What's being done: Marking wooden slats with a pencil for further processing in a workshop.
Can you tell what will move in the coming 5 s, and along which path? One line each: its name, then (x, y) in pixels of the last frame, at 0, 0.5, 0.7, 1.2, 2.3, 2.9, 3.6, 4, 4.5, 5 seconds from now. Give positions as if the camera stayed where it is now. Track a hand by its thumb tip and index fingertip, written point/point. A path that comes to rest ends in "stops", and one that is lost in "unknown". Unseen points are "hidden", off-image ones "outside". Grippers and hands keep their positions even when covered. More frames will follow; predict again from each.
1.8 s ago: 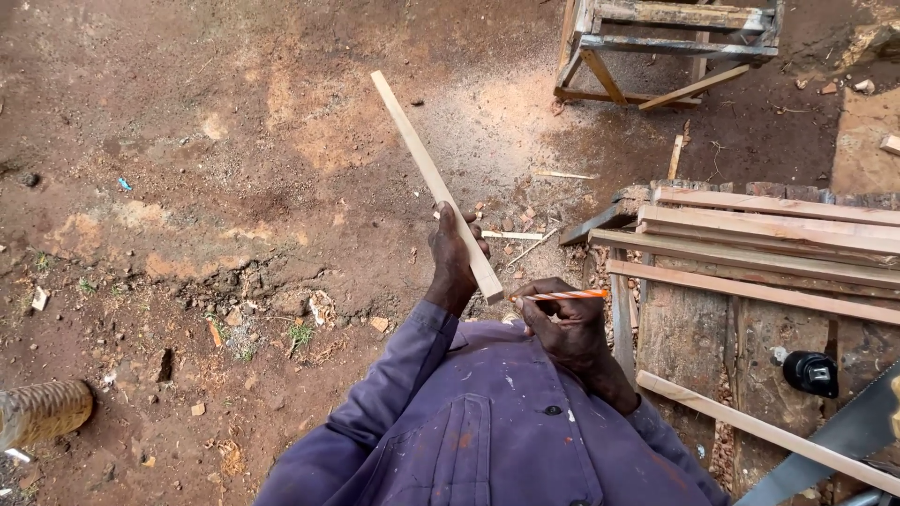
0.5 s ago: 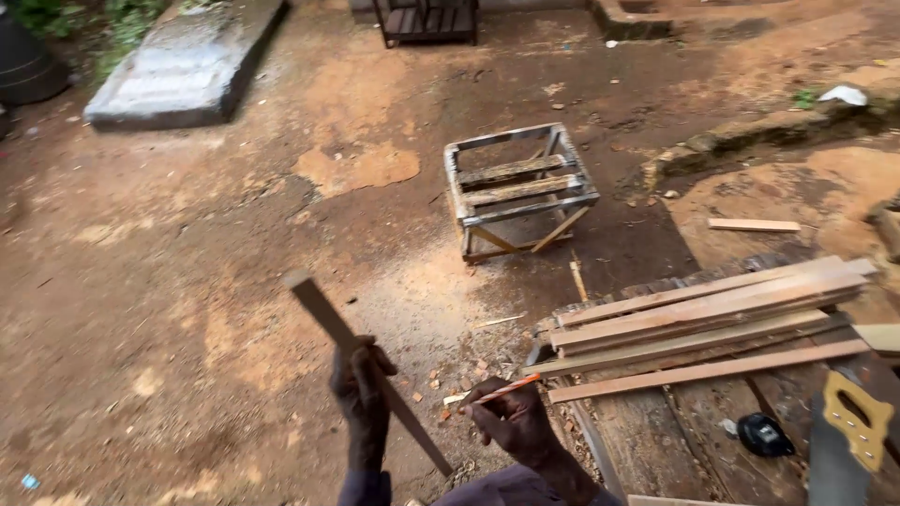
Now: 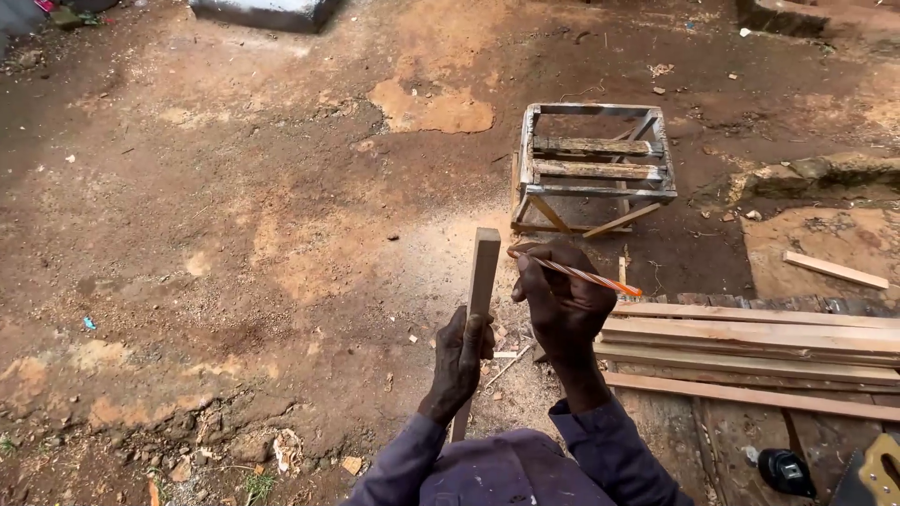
orange striped pencil: (577, 273) (582, 287) (584, 289) (583, 283) (531, 323) (525, 328) (520, 342) (533, 294) (538, 343) (508, 366)
pale wooden slat: (474, 330) (480, 340) (487, 340) (487, 337) (461, 340) (455, 342) (471, 386) (494, 351) (423, 298) (412, 274)
left hand: (474, 316)/(492, 325) (486, 325)/(499, 336) (494, 326)/(505, 339) (493, 324)/(504, 339) (480, 334)/(481, 322) (473, 336)/(474, 325) (510, 397)/(521, 389) (486, 342)/(497, 376) (456, 319)/(467, 330) (432, 307)/(451, 318)
right hand: (520, 260)/(524, 259) (530, 265)/(536, 263) (534, 267)/(540, 265) (532, 261)/(538, 259) (489, 325)/(490, 323) (485, 327)/(485, 326) (490, 366)/(489, 372) (514, 287)/(508, 302) (498, 349)/(497, 351) (476, 382)/(475, 377)

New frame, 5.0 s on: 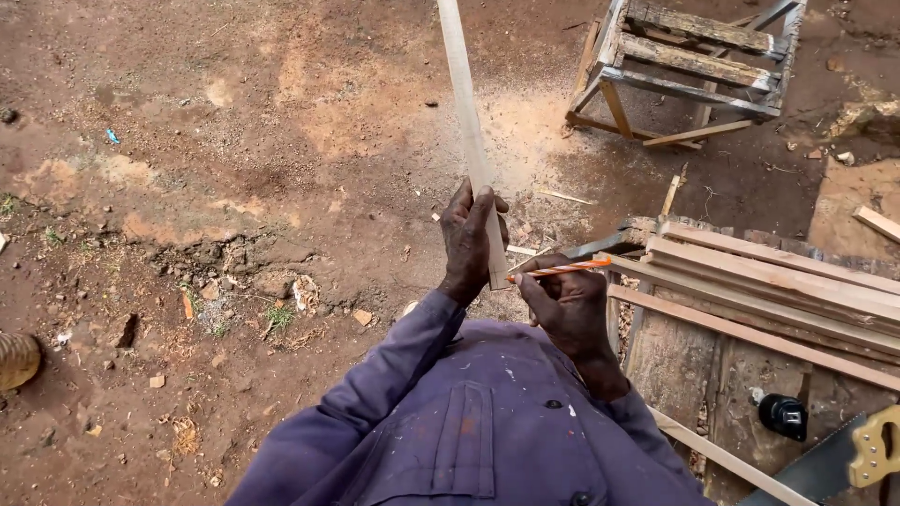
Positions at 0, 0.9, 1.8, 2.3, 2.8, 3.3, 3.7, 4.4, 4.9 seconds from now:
orange striped pencil: (560, 268) (557, 257) (560, 281) (558, 286) (558, 286) (582, 272) (597, 264) (735, 139) (734, 140)
pale wooden slat: (471, 141) (471, 144) (459, 164) (452, 176) (456, 180) (447, 127) (447, 97) (542, 199) (563, 212)
left hand: (488, 185)/(504, 203) (483, 183)/(496, 188) (477, 193)/(497, 209) (468, 195)/(487, 207) (473, 202)/(485, 212) (474, 190)/(493, 205) (454, 122)/(469, 130) (549, 189)/(554, 206) (571, 206)/(568, 226)
right hand: (519, 277)/(520, 272) (514, 267)/(517, 264) (519, 271)/(519, 265) (517, 277)/(519, 273) (517, 272)/(518, 268) (541, 271)/(541, 268) (554, 262)/(552, 266) (661, 105)/(658, 104) (673, 102)/(672, 102)

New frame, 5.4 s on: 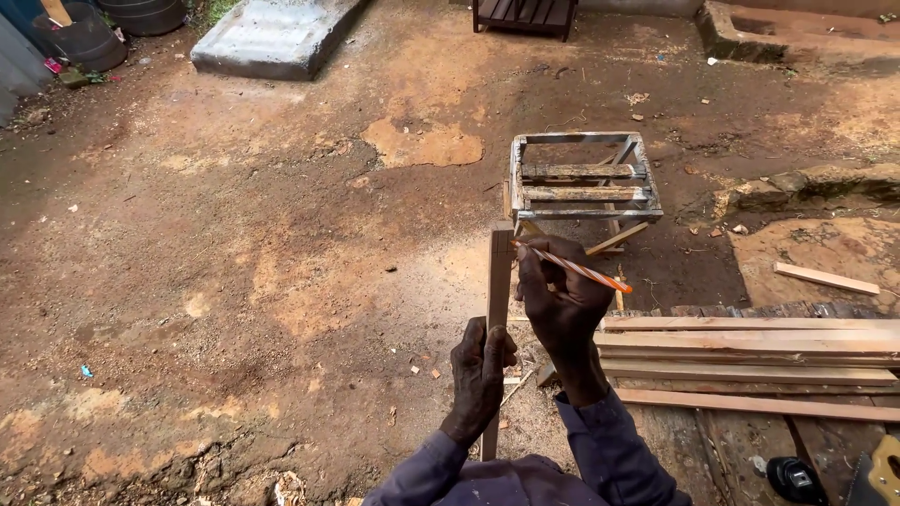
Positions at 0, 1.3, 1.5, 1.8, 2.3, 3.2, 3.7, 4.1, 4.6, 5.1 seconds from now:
orange striped pencil: (572, 266) (546, 321) (547, 328) (556, 331) (597, 362) outside outside outside outside outside
pale wooden slat: (495, 337) (467, 339) (469, 343) (475, 352) (518, 390) outside outside outside outside (885, 503)
pale wooden slat: (592, 472) (592, 472) (592, 472) (592, 472) (592, 472) (592, 472) (592, 472) (592, 472) outside outside
left hand: (500, 327)/(506, 346) (487, 332)/(488, 321) (485, 334)/(486, 322) (493, 342)/(492, 329) (534, 382)/(534, 377) outside/(671, 483) outside outside outside outside
right hand: (525, 253)/(524, 256) (502, 327)/(502, 327) (506, 332)/(505, 331) (517, 334)/(516, 336) (561, 366)/(561, 364) outside outside outside outside outside

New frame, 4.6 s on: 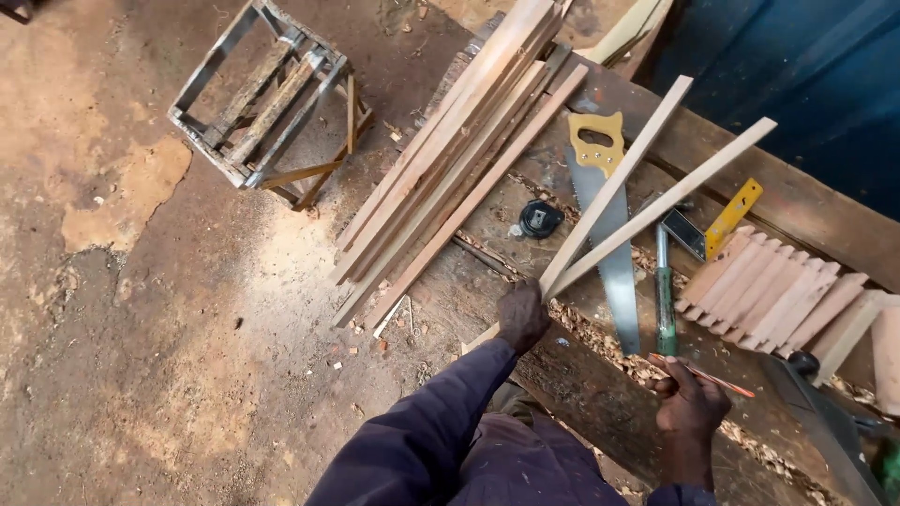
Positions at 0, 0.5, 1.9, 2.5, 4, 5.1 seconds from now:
orange striped pencil: (702, 375) (681, 325) (541, 317) (518, 345) (512, 314) (549, 306)
pale wooden slat: (613, 186) (574, 193) (394, 365) (419, 329) (412, 314) (412, 314)
pale wooden slat: (623, 235) (606, 197) (408, 362) (435, 344) (419, 311) (419, 311)
reddish wooden slat: (475, 197) (475, 197) (475, 197) (475, 197) (495, 219) (512, 221)
left hand: (538, 306)/(535, 293) (524, 334)/(512, 317) (427, 381)/(414, 393) (448, 370)/(435, 375) (439, 358)/(439, 368) (478, 349)/(459, 352)
right hand: (664, 356)/(666, 361) (638, 310)/(637, 314) (515, 326)/(516, 329) (497, 363)/(501, 369) (480, 325)/(482, 320) (512, 317)/(515, 314)

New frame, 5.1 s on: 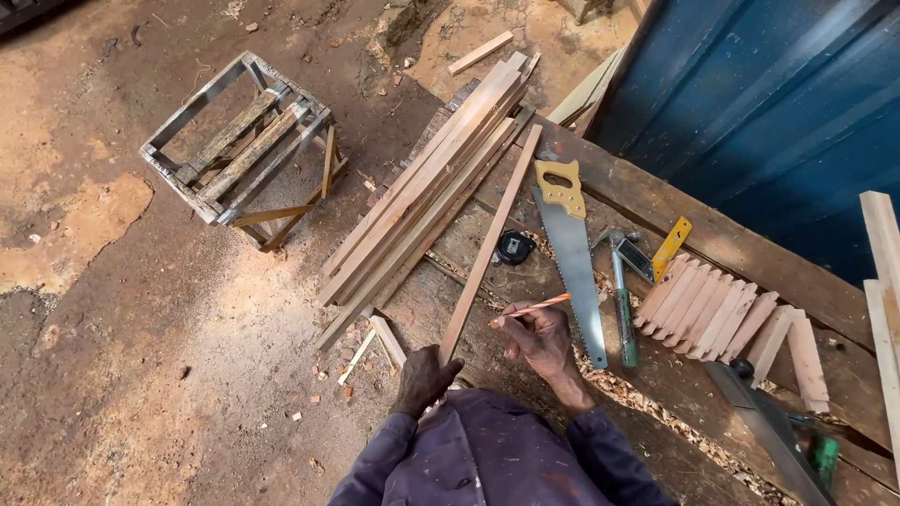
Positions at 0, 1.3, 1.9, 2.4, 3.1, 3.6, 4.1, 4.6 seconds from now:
reddish wooden slat: (489, 246) (484, 265) (492, 264) (493, 252) (492, 248) (498, 244) (495, 260) (488, 257)
left hand: (462, 363)/(442, 369) (446, 343)/(473, 369) (468, 349)/(467, 371) (465, 358)/(442, 371) (464, 366)/(435, 366) (461, 359)/(453, 366) (425, 342)/(454, 364) (435, 341)/(466, 361)
right hand: (499, 319)/(501, 317) (517, 313)/(519, 308) stops

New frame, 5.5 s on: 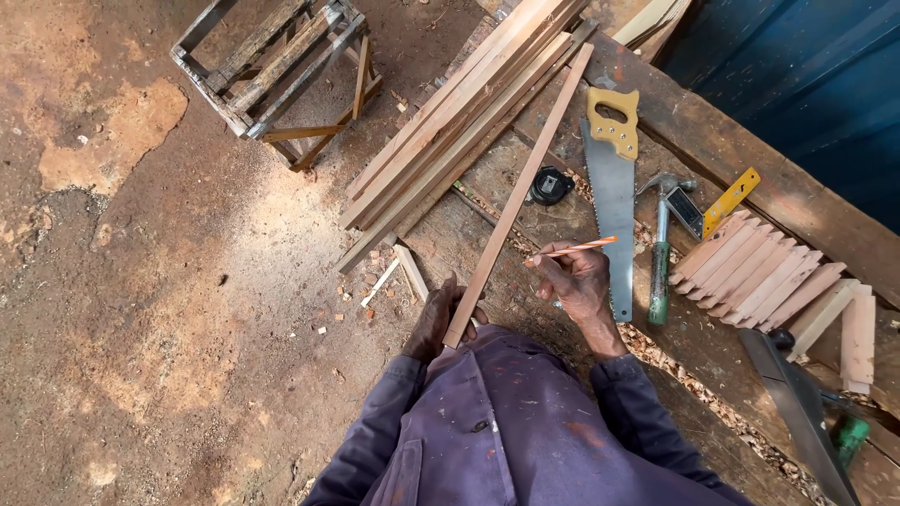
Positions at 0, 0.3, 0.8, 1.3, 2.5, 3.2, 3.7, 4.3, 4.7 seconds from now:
orange striped pencil: (571, 249) (569, 250) (570, 248) (569, 251) (577, 248) (513, 239) (443, 302) (400, 429) outside
reddish wooden slat: (519, 195) (517, 197) (515, 197) (513, 200) (520, 185) (294, 230) (264, 355) outside outside
left hand: (451, 273)/(485, 298) (466, 283)/(484, 301) (464, 288)/(488, 305) (461, 288)/(487, 304) (474, 288)/(480, 319) (342, 344)/(386, 364) (342, 440)/(387, 442) outside outside
right hand: (535, 257)/(538, 255) (534, 258)/(538, 254) (532, 256)/(536, 253) (533, 259)/(537, 255) (540, 255)/(542, 252) (482, 259)/(484, 254) (424, 332)/(423, 326) (397, 464)/(403, 462) outside

